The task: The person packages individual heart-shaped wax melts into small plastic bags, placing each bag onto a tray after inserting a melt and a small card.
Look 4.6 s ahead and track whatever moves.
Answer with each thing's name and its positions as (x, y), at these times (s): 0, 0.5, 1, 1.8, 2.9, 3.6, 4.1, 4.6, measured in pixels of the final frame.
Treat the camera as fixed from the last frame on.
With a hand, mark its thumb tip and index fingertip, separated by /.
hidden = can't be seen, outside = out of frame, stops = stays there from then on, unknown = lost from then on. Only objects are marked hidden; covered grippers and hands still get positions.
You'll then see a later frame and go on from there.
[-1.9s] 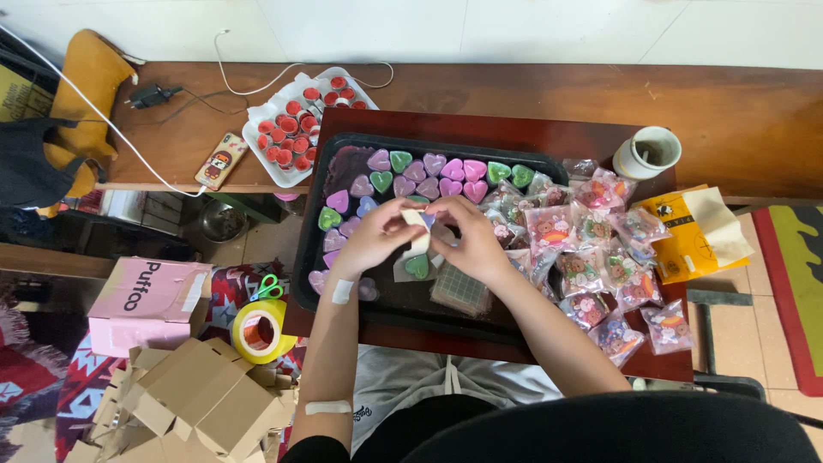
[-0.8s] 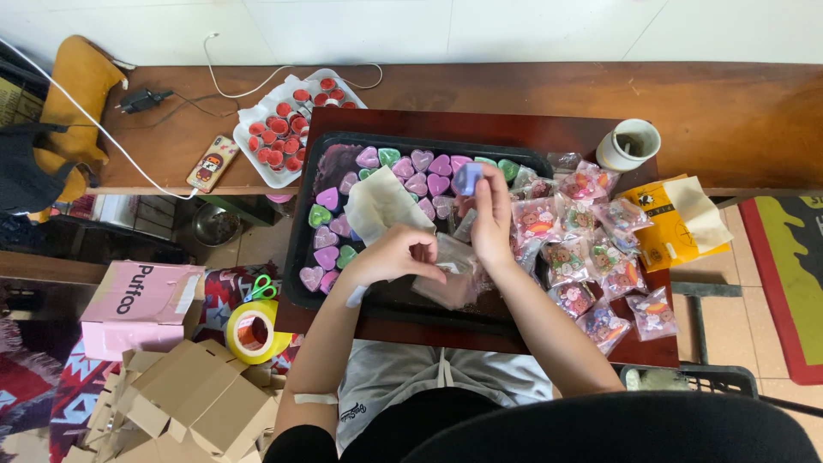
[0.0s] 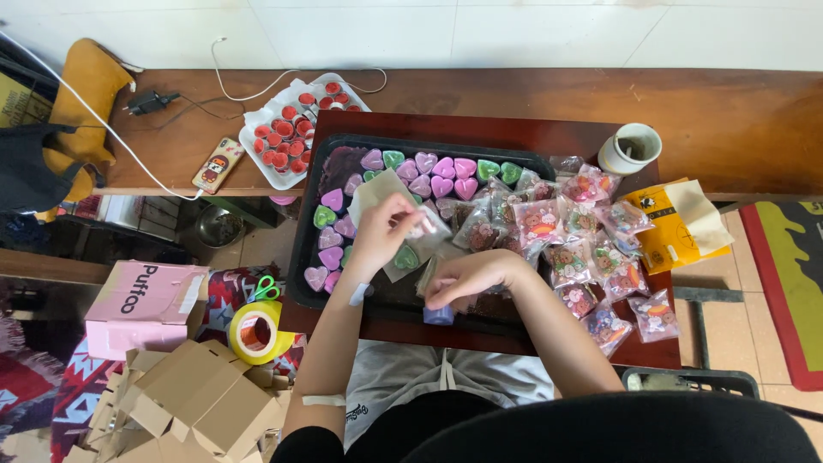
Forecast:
blue-purple heart wax melt: (438, 313) (443, 236) (448, 193) (439, 200) (434, 207) (422, 206) (418, 205) (401, 207)
clear bag with brown cartoon print: (426, 226) (400, 198) (410, 205) stops
left hand: (420, 213)/(412, 216) (395, 198)/(378, 171) (408, 205)/(404, 192) (408, 207)/(403, 194) (419, 214)/(409, 199) (419, 216)/(407, 194) (424, 224)/(414, 190) (418, 220)/(407, 188)
right hand: (429, 305)/(437, 314) (448, 248)/(426, 245) (447, 210)/(452, 175) (441, 219)/(443, 183) (430, 224)/(449, 193) (432, 224)/(447, 187) (435, 221)/(450, 185) (442, 228)/(436, 181)

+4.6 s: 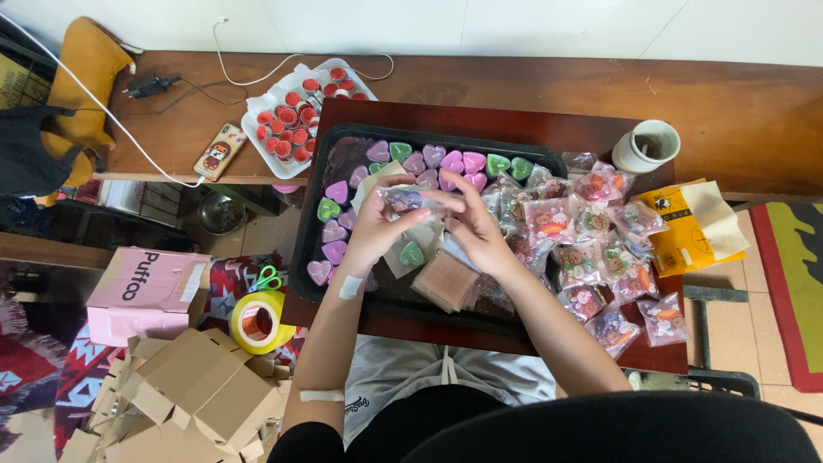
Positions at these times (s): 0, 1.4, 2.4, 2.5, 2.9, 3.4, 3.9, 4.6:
blue-purple heart wax melt: (405, 201) (418, 207) (426, 209) (427, 208) (424, 206) (426, 207) (429, 199) (428, 198)
clear bag with brown cartoon print: (409, 201) (423, 199) (426, 204) (426, 202) (420, 203) (422, 205) (424, 196) (418, 200)
left hand: (423, 214)/(411, 181) (410, 198)/(409, 195) (412, 201)/(411, 191) (410, 201)/(409, 193) (404, 196)/(402, 192) (407, 198)/(404, 194) (417, 206)/(417, 179) (410, 203)/(411, 186)
right hand: (447, 223)/(442, 175) (441, 212)/(445, 205) (446, 205)/(448, 200) (449, 203)/(448, 197) (447, 206)/(445, 199) (445, 205)/(445, 195) (453, 198)/(451, 190) (432, 219)/(433, 188)

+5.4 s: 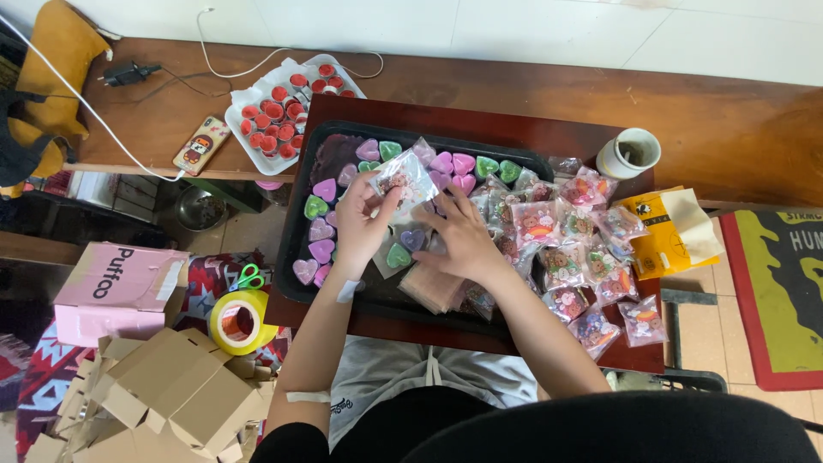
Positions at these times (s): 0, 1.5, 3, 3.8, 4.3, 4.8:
clear bag with brown cartoon print: (404, 180) (479, 116) (481, 132) stops
clear bag with pink print: hidden hidden hidden (445, 258) (442, 227) (437, 224)
left hand: (396, 192)/(388, 173) (433, 148)/(430, 141) (419, 221)/(419, 214) (429, 259)/(417, 252) (426, 225)/(424, 223) (422, 214)/(418, 215)
right hand: (422, 257)/(418, 219) (488, 114)/(490, 107) (442, 273)/(435, 266) (466, 208)/(479, 205) (431, 247)/(434, 246) (430, 289)/(438, 272)

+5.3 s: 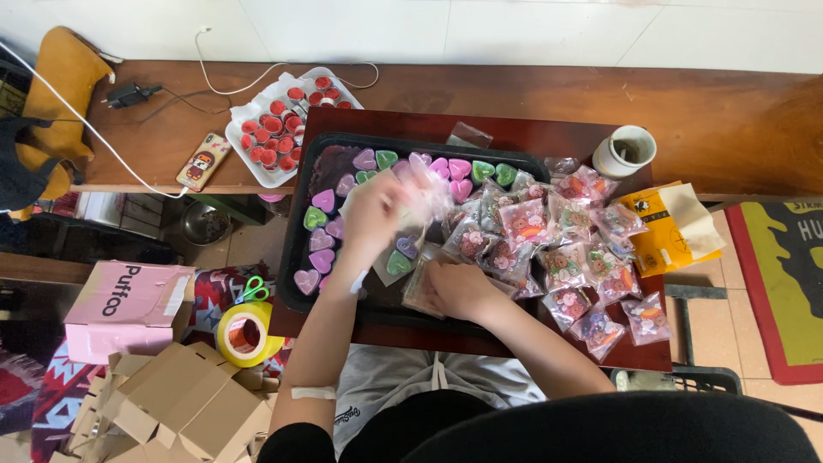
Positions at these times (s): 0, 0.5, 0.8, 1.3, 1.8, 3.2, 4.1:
blue-purple heart wax melt: (406, 246) (411, 242) (410, 242) (444, 208) (438, 221) (445, 197) (447, 206)
clear bag with pink print: (424, 188) (407, 172) (411, 171) (409, 187) (404, 180) (418, 194) (418, 197)
left hand: (401, 195)/(398, 193) (402, 182)/(391, 171) (404, 185)/(401, 178) (406, 196)/(404, 171) (404, 189)/(401, 173) (420, 202)/(423, 184) (426, 213)/(428, 190)
right hand: (429, 297)/(439, 277) (416, 256)/(420, 240) (417, 261)/(408, 228) (437, 229)/(443, 199) (459, 215)/(435, 199) (446, 219)/(464, 196) (444, 224)/(467, 209)

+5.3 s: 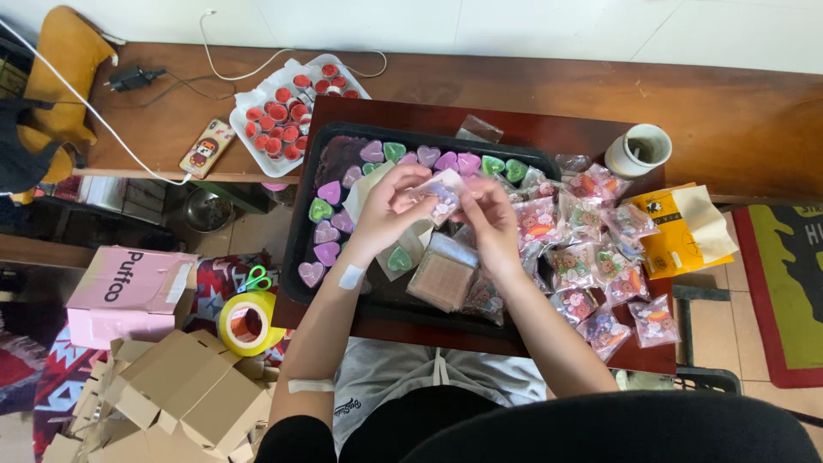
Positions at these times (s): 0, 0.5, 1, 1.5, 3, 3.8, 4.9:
clear bag with pink print: (436, 195) (441, 194) (438, 195) (436, 196) (439, 186) (447, 192) (507, 218)
left hand: (432, 203)/(430, 176) (427, 201)/(429, 183) (424, 194)/(429, 184) (421, 191)/(426, 185) (430, 201)/(408, 197) (423, 202)/(424, 191) (417, 201)/(418, 194)
right hand: (464, 199)/(462, 188) (454, 209)/(459, 198) (467, 200)/(465, 196) (461, 204)/(460, 199) (468, 198)/(469, 200) (466, 206)/(455, 183) (520, 217)/(515, 206)

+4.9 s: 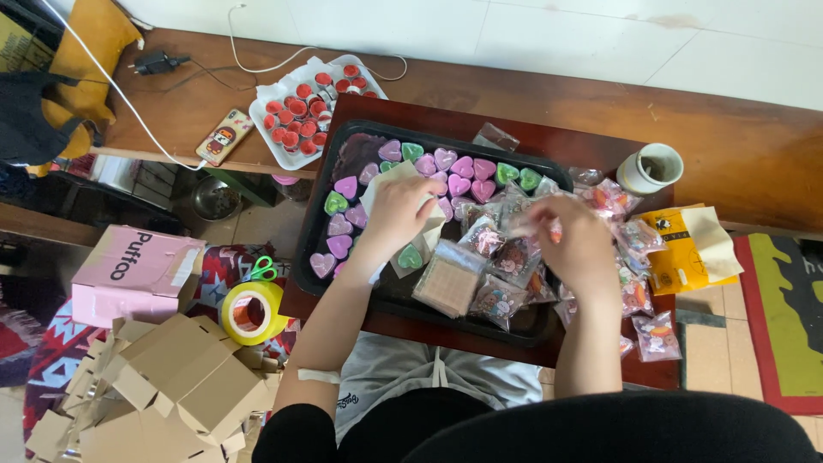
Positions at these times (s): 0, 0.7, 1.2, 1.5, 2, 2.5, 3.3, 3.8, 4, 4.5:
cream tissue paper: (403, 210) (403, 210) (403, 210) (403, 210) (419, 229) (420, 234) (416, 231) (428, 223) (427, 228) (432, 220)
clear bag with pink print: (525, 223) (485, 229) hidden hidden hidden hidden hidden hidden hidden hidden
lilac heart wax melt: (459, 206) (459, 206) (459, 205) (460, 188) (438, 192) (438, 191) (436, 204) stops
left hand: (435, 200)/(437, 193) (400, 193)/(393, 172) (395, 196)/(382, 176) (389, 190)/(377, 175) (425, 192)/(423, 186) (425, 199)/(430, 175) (426, 205)/(430, 197) (434, 210)/(439, 187) (429, 212)/(431, 197) (433, 217)/(438, 199)
right hand: (538, 222)/(534, 211) (475, 233)/(475, 218) (457, 218)/(459, 189) (456, 206)/(458, 178) (438, 209)/(444, 181) (438, 208)/(444, 181) (432, 224)/(439, 197) (437, 217)/(447, 182) (437, 219)/(438, 184) (435, 222)/(438, 185)

